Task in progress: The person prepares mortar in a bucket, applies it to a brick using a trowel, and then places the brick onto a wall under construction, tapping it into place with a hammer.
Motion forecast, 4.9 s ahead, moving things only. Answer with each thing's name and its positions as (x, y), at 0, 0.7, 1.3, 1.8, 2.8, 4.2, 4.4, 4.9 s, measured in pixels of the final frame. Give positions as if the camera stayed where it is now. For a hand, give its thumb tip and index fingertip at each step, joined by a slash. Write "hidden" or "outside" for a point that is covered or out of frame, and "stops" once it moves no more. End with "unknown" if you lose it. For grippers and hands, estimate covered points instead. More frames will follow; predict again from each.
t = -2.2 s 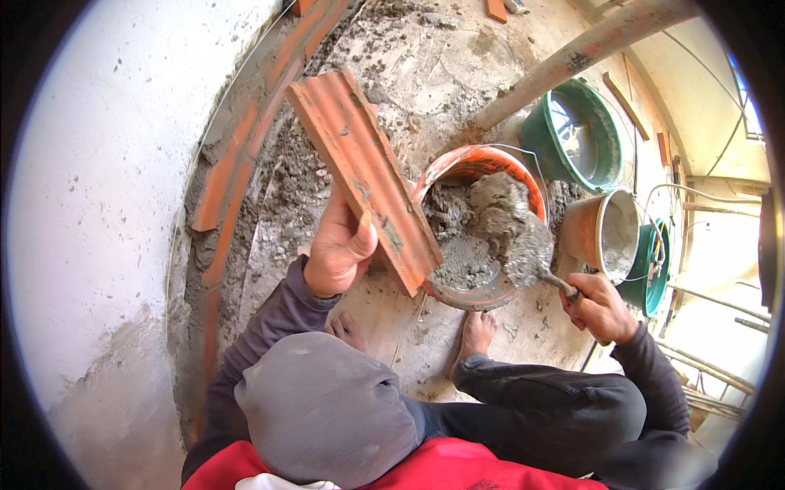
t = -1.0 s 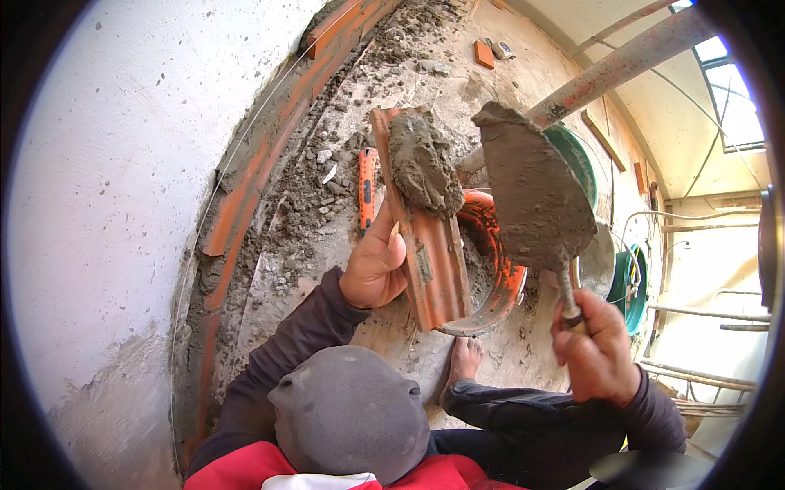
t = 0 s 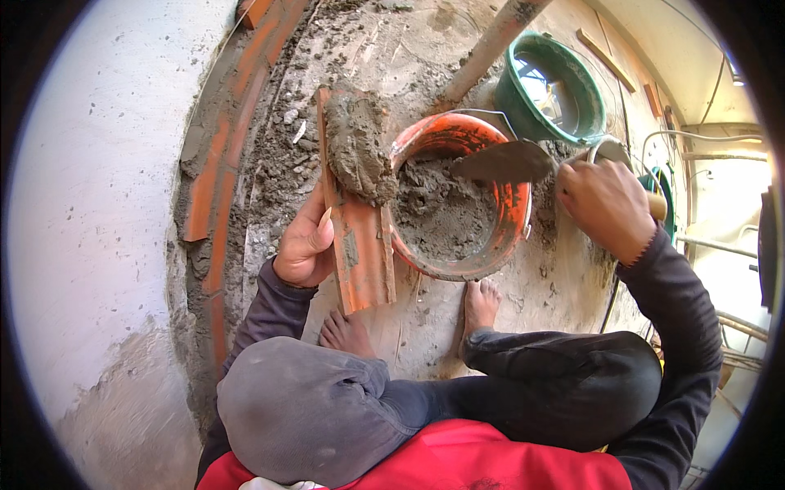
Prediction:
long terracotta facing brick: (357, 200) (359, 209) (333, 200) (325, 154) (354, 113) (320, 180) (309, 200) (217, 155)
wooden-handled trowel: (546, 165) (511, 226) (502, 239) (516, 234) (521, 185) (544, 178) (514, 190) (526, 192)
left hand: (330, 220)/(343, 162) (337, 235)/(347, 180) (309, 228)/(315, 174) (308, 180)/(299, 126) (321, 134)/(331, 85) (265, 170)/(335, 142) (249, 183)/(324, 155) (162, 155)/(240, 121)
right hand: (572, 196)/(577, 190) (535, 234)/(542, 228) (533, 249)/(531, 243) (555, 251)/(564, 263) (547, 286)/(549, 253) (582, 211)/(586, 212) (537, 193)/(547, 193) (302, 48)/(210, 81)

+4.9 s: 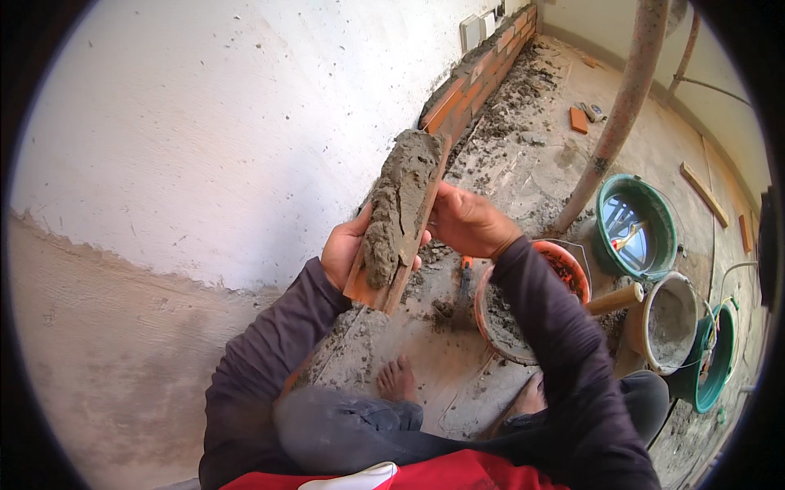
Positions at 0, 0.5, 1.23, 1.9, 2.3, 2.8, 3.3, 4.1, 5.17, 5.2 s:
long terracotta facing brick: (400, 220) (420, 217) (426, 188) (409, 171) (403, 168) (392, 167) (388, 167) (385, 168) (386, 165) (391, 164)
left hand: (368, 205)/(414, 208) (362, 236)/(393, 228) (358, 225)/(356, 219) (367, 218)/(355, 208) (366, 216)/(351, 203) (364, 219)/(344, 204) (362, 224)/(344, 210) (363, 221)/(352, 210) (334, 210)/(324, 187) (335, 209)/(324, 187)
right hand: (453, 189)/(406, 183) (447, 197)/(429, 185) (441, 169)/(433, 165) (419, 149)/(416, 151) (407, 147)/(404, 150) (393, 157)/(414, 150) (384, 156)/(407, 151) (384, 164)/(404, 154) (373, 150)/(385, 147) (377, 146)/(388, 143)

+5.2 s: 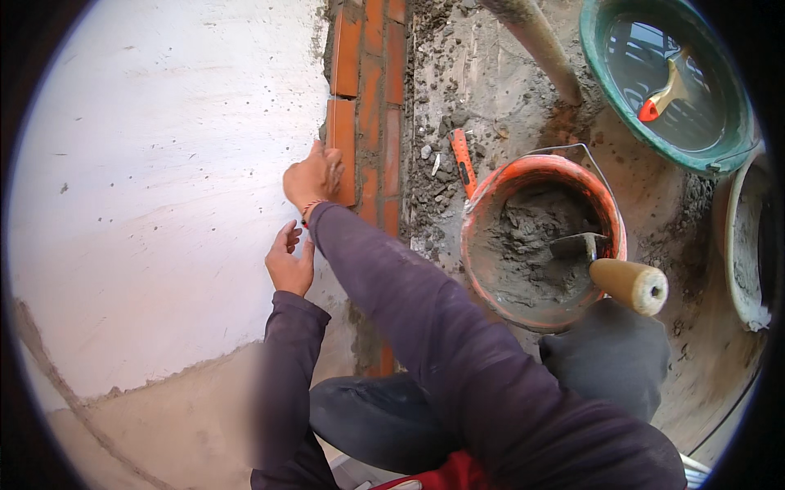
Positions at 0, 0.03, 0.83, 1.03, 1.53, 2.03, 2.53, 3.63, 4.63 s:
orange-handled claw hammer: (467, 175) (467, 175) (467, 175) (471, 196) (438, 183) (390, 183) (371, 184) (370, 199) (358, 196)
left hand: (310, 237)/(295, 222) (310, 235)/(295, 221) (332, 157)/(316, 145) (318, 121)/(303, 110) (267, 70)/(260, 60) (327, 150)/(314, 128) (351, 183)/(330, 150) stops
right hand: (304, 168)/(320, 148) (300, 166)/(316, 145) (452, 251)/(452, 225) (477, 221)/(491, 201) (457, 212)/(451, 190) (390, 183)/(404, 162) (379, 253)/(392, 195) (379, 271)/(389, 214) (374, 268)/(390, 213)

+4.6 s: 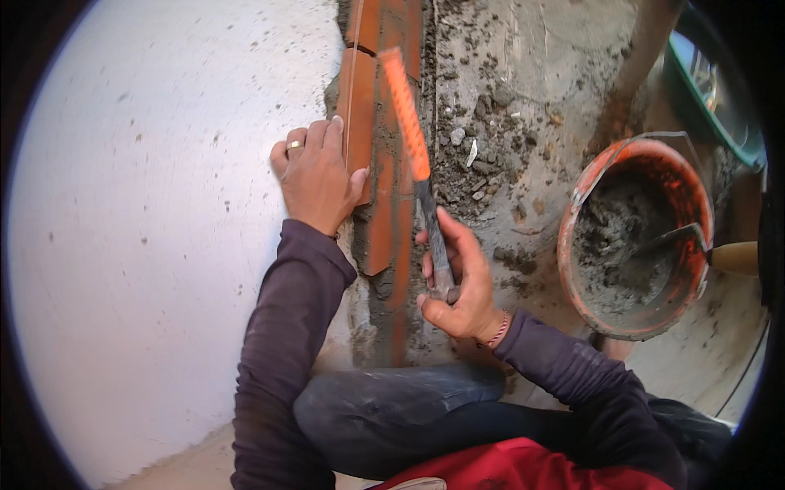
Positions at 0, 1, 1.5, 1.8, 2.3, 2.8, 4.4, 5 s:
long terracotta facing brick: (356, 125) (370, 117) (365, 110) (362, 111) (363, 113) (362, 110) (359, 134) (358, 132)
orange-handled claw hammer: (422, 179) (417, 87) (420, 81) (425, 88) (431, 104) (459, 93) (424, 204) (423, 204)
left hand: (360, 171)/(340, 121) (362, 151)/(347, 120) (364, 156)/(346, 120) (364, 155)/(345, 119) (365, 156)/(344, 117) (364, 150)/(344, 105) (356, 155)/(347, 108) (357, 156)/(347, 108)
right hand: (425, 299)/(440, 214) (531, 148)/(471, 92) (528, 162)/(483, 105) (528, 165)/(486, 119) (529, 171)/(490, 118) (455, 177)/(475, 122) (451, 285)/(449, 234) (449, 286)/(446, 236)

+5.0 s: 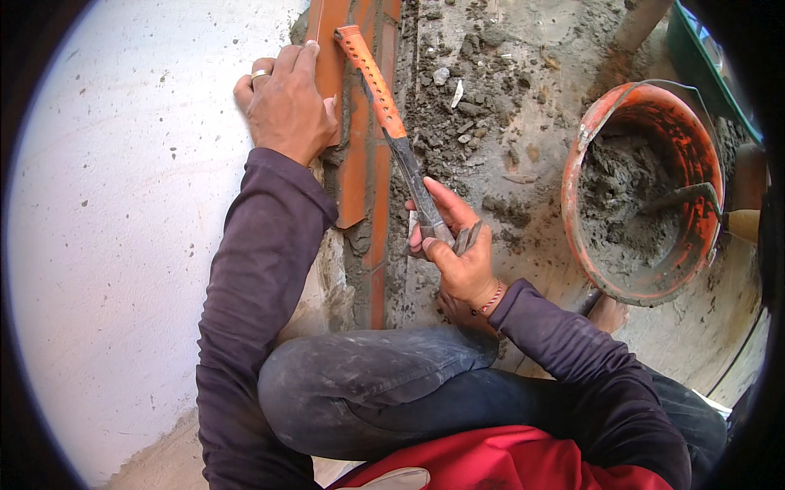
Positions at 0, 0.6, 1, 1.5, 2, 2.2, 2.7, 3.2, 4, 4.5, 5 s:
long terracotta facing brick: (325, 70) (325, 70) (326, 67) (325, 65) (327, 61) (327, 64) (329, 55) (300, 55) (325, 67) stops
orange-handled claw hammer: (399, 142) (405, 157) (413, 127) (405, 104) (379, 89) (385, 86) (409, 87) (434, 124) (480, 70) (491, 50) (478, 45)
left hand: (323, 97)/(312, 45) (319, 96)/(310, 42) (322, 97)/(311, 43) (326, 90)/(312, 39) (323, 89)/(313, 35) (325, 92)/(312, 37) (334, 95)/(314, 41) (326, 67)/(293, 28) (379, 82)/(359, 67) (378, 88)/(350, 72) (335, 120)/(287, 91)
right hand: (431, 238)/(427, 181) (431, 258)/(428, 203) (435, 233)/(437, 172) (436, 211)/(435, 149) (423, 200)/(417, 133) (424, 195)/(419, 130) (434, 184)/(436, 130) (462, 226)/(459, 166) (597, 175)/(537, 90) (603, 150)/(546, 70) (584, 142)/(537, 73)

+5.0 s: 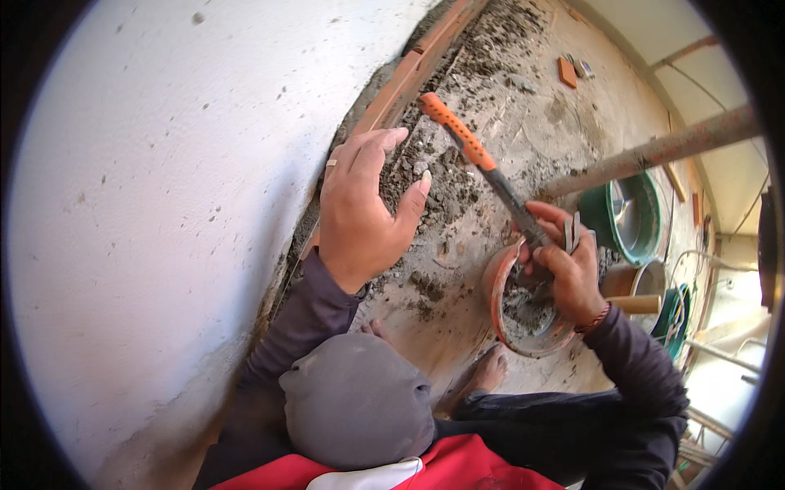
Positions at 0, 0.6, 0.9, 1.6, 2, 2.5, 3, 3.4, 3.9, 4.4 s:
wooden-handled trowel: (607, 303) (607, 303) (594, 304) (557, 341) (538, 348) (592, 359) (494, 227) (403, 135) (365, 190) (327, 247)
orange-handled claw hammer: (493, 174) (458, 213) (466, 226) stops
left hand: (419, 179)/(403, 134) (417, 270)/(401, 235) (445, 296)/(429, 269) (452, 344)/(438, 324) (417, 408)/(404, 390) (358, 454)/(349, 453) (366, 458)/(349, 448) (356, 475)/(352, 465) (335, 478)/(336, 461) (332, 472)/(331, 455)
right hand: (541, 252)/(526, 209) (419, 277)/(424, 268) (592, 283)/(598, 277) (562, 364)/(570, 354) (548, 380)/(551, 368) (586, 381)/(590, 374) (435, 248)/(438, 249) (374, 149)/(376, 160) (336, 217)/(337, 226) (314, 282)/(317, 291)

